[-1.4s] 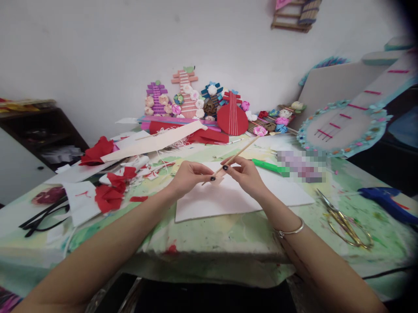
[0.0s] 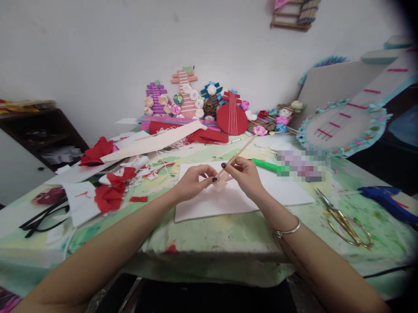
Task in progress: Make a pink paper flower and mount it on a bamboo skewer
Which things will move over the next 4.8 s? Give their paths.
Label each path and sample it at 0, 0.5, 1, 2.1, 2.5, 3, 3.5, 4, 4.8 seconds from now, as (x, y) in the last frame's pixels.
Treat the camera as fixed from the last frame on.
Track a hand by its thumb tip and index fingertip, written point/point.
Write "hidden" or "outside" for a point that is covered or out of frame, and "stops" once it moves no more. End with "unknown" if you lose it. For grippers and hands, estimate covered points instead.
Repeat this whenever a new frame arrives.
bamboo skewer: (231, 162) (229, 163) (229, 162) (231, 162) (226, 158) (213, 149) (210, 148) (212, 148) (220, 153)
pale pink paper flower: (221, 182) (221, 181) (218, 182) (218, 180) (222, 179) (219, 171) (215, 167) (217, 169) (218, 174)
left hand: (217, 178)/(217, 179) (218, 179)/(216, 180) (217, 181)/(215, 181) (214, 179)/(213, 178) (219, 181)/(214, 179) (215, 173)/(209, 169) (212, 170)/(204, 169) (212, 171)/(206, 169) (215, 177)/(209, 173)
right hand: (223, 164)/(228, 171) (223, 167)/(224, 169) (220, 170)/(222, 171) (223, 171)/(221, 170) (228, 160)/(226, 163) (229, 159)/(227, 161) (228, 163)/(227, 161) (227, 164)/(226, 162) (233, 159)/(229, 158)

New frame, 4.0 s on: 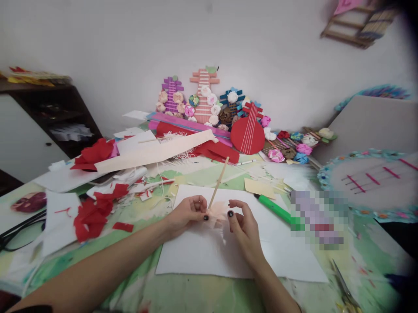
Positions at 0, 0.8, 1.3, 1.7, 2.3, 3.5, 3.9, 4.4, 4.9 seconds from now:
bamboo skewer: (217, 185) (226, 196) (226, 198) (224, 205) (234, 208) (241, 218) (241, 218) (238, 222) (238, 222)
pale pink paper flower: (217, 214) (218, 223) (217, 224) (219, 223) (219, 227) (220, 222) (219, 228) (220, 231) (220, 233)
left hand: (212, 219)/(205, 209) (213, 230)/(207, 216) (213, 228)/(208, 216) (214, 229)/(209, 216) (217, 234)/(211, 219) (212, 225)/(214, 228) (208, 225)/(212, 230) (215, 232)/(211, 232) (218, 237)/(209, 234)
right hand: (231, 211)/(231, 204) (239, 215)/(235, 208) (242, 214)/(239, 205) (243, 214)/(240, 208) (239, 216)/(233, 203) (236, 215)/(233, 210) (237, 216)/(231, 213) (239, 220)/(228, 220) (239, 222)/(226, 222)

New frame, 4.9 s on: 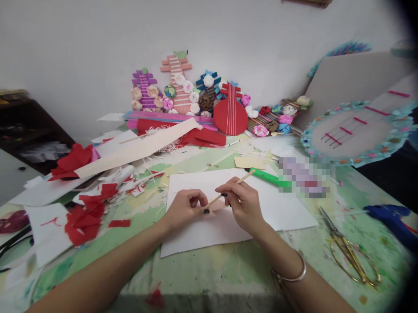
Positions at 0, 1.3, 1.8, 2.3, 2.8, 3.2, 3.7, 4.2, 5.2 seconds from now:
right hand: (229, 190)/(217, 193) (226, 190)/(217, 191) (226, 190)/(217, 190) (226, 190)/(217, 191) (226, 191)/(217, 191) (225, 190)/(217, 191) (224, 191)/(217, 190) (220, 194)/(216, 188) (221, 193)/(214, 189)

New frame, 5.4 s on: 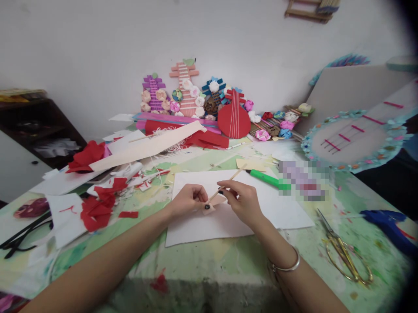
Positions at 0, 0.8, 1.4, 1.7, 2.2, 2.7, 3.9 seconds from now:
bamboo skewer: (224, 187) (258, 171) (230, 206) (225, 208) (227, 207) (224, 207) (235, 203)
left hand: (211, 207)/(206, 203) (211, 199)/(205, 196) (213, 195)/(212, 193) (213, 194)/(212, 195) (213, 195)/(211, 195) (214, 194)/(212, 196) (214, 199)/(212, 194)
right hand: (224, 190)/(217, 185) (251, 173)/(255, 168) (215, 196)/(223, 188) (213, 196)/(217, 193) (212, 195)/(213, 192) (212, 194)/(214, 193) (215, 191)/(218, 194)

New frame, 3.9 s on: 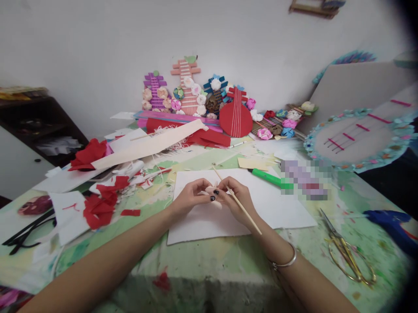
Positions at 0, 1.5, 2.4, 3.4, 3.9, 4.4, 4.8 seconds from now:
bamboo skewer: (238, 202) (233, 206) (236, 201) (225, 184) (225, 190) stops
pale pink paper flower: (214, 196) (213, 196) (211, 197) (211, 203) (210, 204) stops
left hand: (217, 198)/(215, 193) (218, 202)/(211, 188) (215, 191)/(210, 189) (212, 189)/(212, 184) (210, 191)/(213, 188) stops
right hand: (218, 190)/(220, 193) (220, 194)/(219, 195) (219, 192)/(219, 194) (233, 188)/(221, 178) (228, 192)/(219, 189) (229, 191)/(220, 188) (228, 190)/(222, 191)

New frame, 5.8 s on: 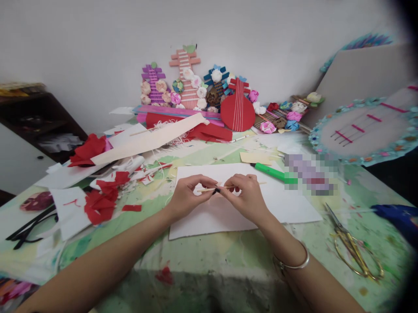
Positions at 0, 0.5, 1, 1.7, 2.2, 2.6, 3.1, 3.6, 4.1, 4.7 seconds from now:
pale pink paper flower: (214, 192) (212, 189) (213, 184) (214, 187) (215, 186) (214, 183) stops
left hand: (214, 191)/(216, 185) (214, 192)/(220, 188) (211, 192)/(221, 187) (213, 199)/(223, 191) (213, 194)/(221, 190) (211, 193)/(219, 191) (211, 191)/(214, 190) stops

